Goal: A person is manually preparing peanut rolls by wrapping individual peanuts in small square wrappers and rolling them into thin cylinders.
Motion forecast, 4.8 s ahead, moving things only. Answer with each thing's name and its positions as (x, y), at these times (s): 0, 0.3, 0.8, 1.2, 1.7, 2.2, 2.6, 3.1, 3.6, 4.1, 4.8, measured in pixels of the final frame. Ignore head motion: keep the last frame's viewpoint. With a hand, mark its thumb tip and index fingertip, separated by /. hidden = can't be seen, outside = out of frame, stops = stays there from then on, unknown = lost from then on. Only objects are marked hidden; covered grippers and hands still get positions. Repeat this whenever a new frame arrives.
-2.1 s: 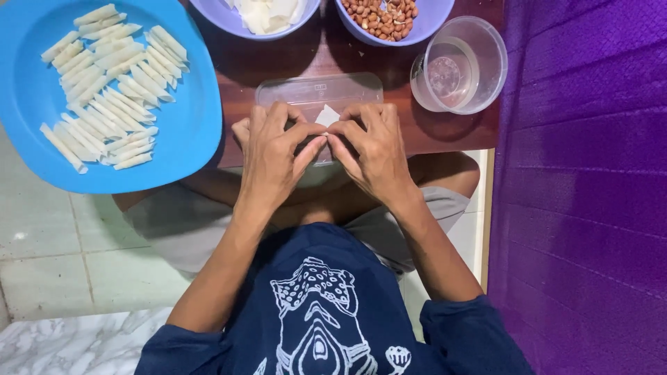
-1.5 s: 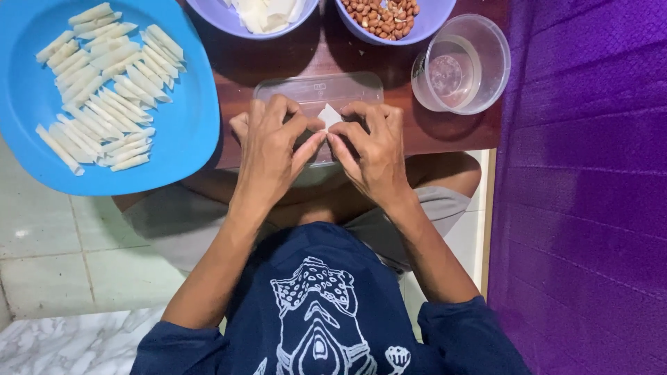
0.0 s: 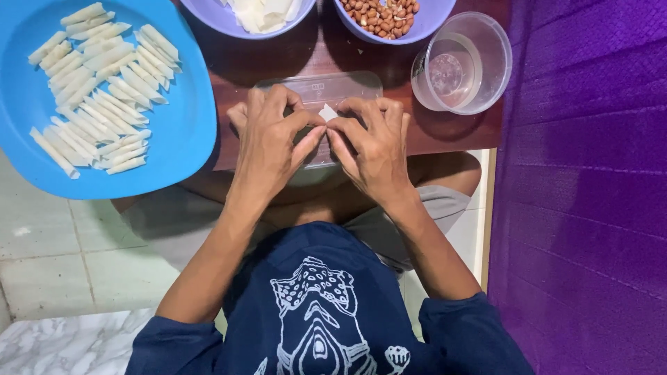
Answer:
small white wrapper: (327, 115) (328, 115) (327, 116) (331, 133) (335, 144) (332, 146) (326, 153) (325, 151) (314, 152) (317, 141) (349, 135)
left hand: (324, 127)/(317, 129) (325, 128)/(319, 124) (324, 128)/(320, 127) (336, 147)/(335, 129) (331, 153)/(330, 147) (335, 156)/(328, 144) (335, 166)/(329, 144) (340, 165)/(333, 147) (331, 163)/(317, 150) (327, 155)/(320, 144) (358, 145)/(360, 140)
right hand: (326, 128)/(327, 126) (327, 128)/(329, 127) (327, 128)/(328, 124) (337, 139)/(338, 133) (338, 149)/(336, 148) (337, 154)/(327, 151) (338, 165)/(313, 154) (343, 157)/(314, 168) (331, 154)/(309, 150) (330, 147)/(321, 157) (393, 142)/(387, 127)

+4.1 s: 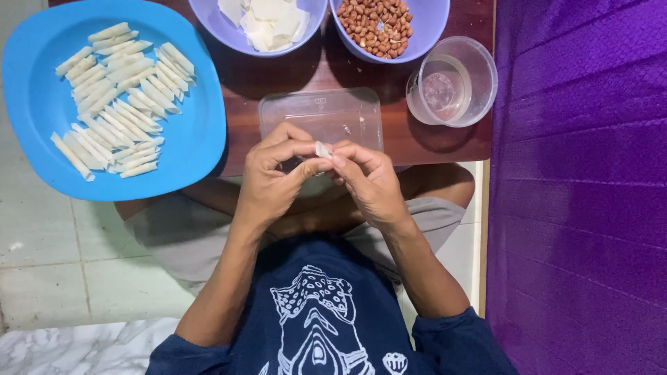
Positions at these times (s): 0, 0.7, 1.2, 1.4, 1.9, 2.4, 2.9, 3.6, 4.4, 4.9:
small white wrapper: (323, 151) (355, 146) (387, 147) (391, 140) (394, 137) (401, 141) (396, 140) (380, 140) (375, 146) (373, 149)
left hand: (333, 164)/(327, 154) (362, 155)/(364, 151) (392, 154)/(392, 151) (388, 150)/(392, 145) (389, 145)/(396, 140) (399, 150)/(406, 145) (398, 143)/(403, 140) (389, 151)/(382, 146) (386, 160)/(379, 153) (384, 159)/(377, 151)
right hand: (335, 157)/(326, 167) (395, 153)/(389, 139) (410, 156)/(409, 143) (484, 123)/(451, 114) (482, 106)/(448, 109) (443, 162)/(405, 133) (440, 154)/(413, 129) (400, 157)/(392, 135) (385, 161)/(383, 143) (381, 161)/(387, 144)

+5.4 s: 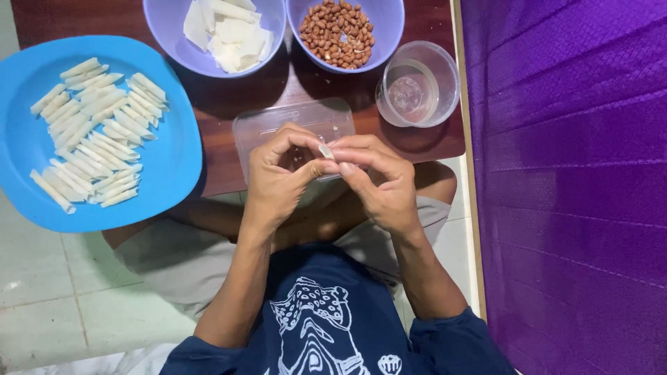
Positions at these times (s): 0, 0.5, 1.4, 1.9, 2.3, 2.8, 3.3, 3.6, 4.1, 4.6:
small white wrapper: (326, 152) (313, 159) (117, 156) (108, 157) (126, 156) stops
small white wrapper: hidden hidden hidden hidden hidden hidden (223, 43) (214, 34) (232, 27) (218, 32)
left hand: (343, 165)/(329, 151) (329, 176)/(308, 143) (98, 178)/(76, 158) (98, 175)/(75, 158) (105, 171)/(84, 152) (151, 108)/(159, 97) (167, 96)/(167, 80) (165, 81)/(158, 60) (180, 32)/(173, 3) (196, 42)/(193, 29)
right hand: (339, 165)/(332, 154) (323, 167)/(321, 158) (133, 153)/(125, 148) (120, 142)/(113, 143) (157, 142)/(152, 138) (238, 39)/(222, 21) (241, 31)/(216, 17) (228, 27)/outside (257, 18)/outside (244, 15)/outside

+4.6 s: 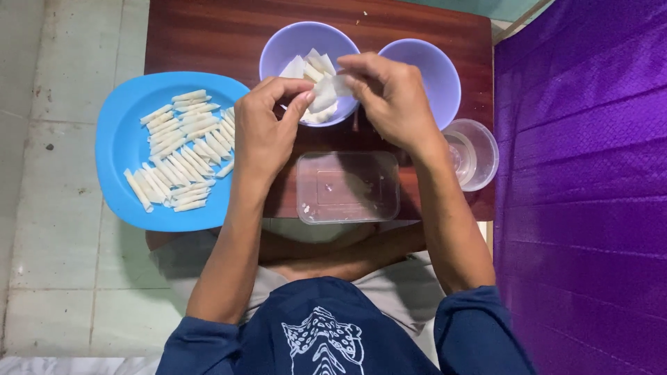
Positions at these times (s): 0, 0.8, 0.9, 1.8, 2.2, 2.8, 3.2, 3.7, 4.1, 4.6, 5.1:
small white wrapper: (328, 92) (347, 189) (348, 194) (347, 192) (353, 189) (359, 183) (353, 196) (345, 179) (351, 191) (359, 193) (344, 185)
left hand: (311, 97)/(312, 87) (340, 178)/(344, 164) (344, 188)/(344, 169) (339, 185)/(339, 174) (321, 177)/(327, 169) (335, 185)/(337, 162) (348, 198)/(339, 157) (328, 187)/(331, 176) (342, 191)/(337, 163) (341, 190)/(339, 164) (333, 187)/(336, 174)
right hand: (350, 83)/(340, 60) (353, 186)/(362, 157) (356, 189)/(361, 163) (360, 194)/(368, 168) (365, 188)/(368, 170) (372, 186)/(377, 171) (365, 192)/(376, 176) (347, 195)/(351, 172) (360, 192)/(364, 176) (368, 188)/(380, 167) (347, 190)/(351, 177)

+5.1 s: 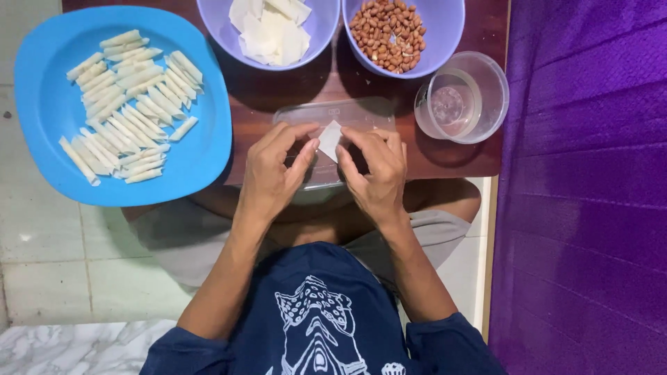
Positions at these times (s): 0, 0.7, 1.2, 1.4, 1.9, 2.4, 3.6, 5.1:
left hand: (318, 143)/(321, 127) (322, 77)/(325, 40) (342, 53)/(363, 25) (361, 44)/(382, 19) (352, 40)/(382, 10) (352, 40)/(382, 6) (353, 48)/(386, 9) (335, 161)/(332, 161)
right hand: (336, 146)/(340, 130) (396, 88)/(394, 57) (379, 70)/(383, 29) (366, 63)/(365, 16) (375, 66)/(366, 12) (437, 26)/(428, 1) (402, 26)/(407, 27) (347, 160)/(341, 153)

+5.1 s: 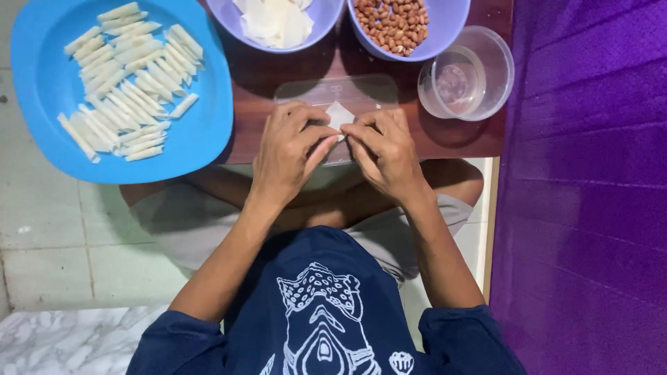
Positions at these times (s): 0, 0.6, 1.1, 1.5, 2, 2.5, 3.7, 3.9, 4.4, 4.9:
small white wrapper: (339, 119) (340, 120) (341, 118) (339, 120) (341, 118) (340, 119) (335, 118) (333, 118) (330, 117) (321, 128)
left hand: (337, 136)/(334, 136) (338, 138)/(337, 133) (338, 136)/(335, 137) (337, 136)/(334, 137) (337, 137)/(338, 132) (338, 134)/(334, 134) (333, 133)/(329, 132) (333, 131)/(329, 132) (331, 131)/(326, 128) (331, 133)/(325, 118)
right hand: (350, 135)/(343, 128) (346, 138)/(341, 134) (346, 139)/(343, 134) (345, 141)/(342, 138) (342, 137)/(344, 132) (343, 136)/(345, 135) (342, 130)/(342, 132) (340, 129)/(342, 130) (337, 127)/(337, 126) (334, 122)/(331, 124)

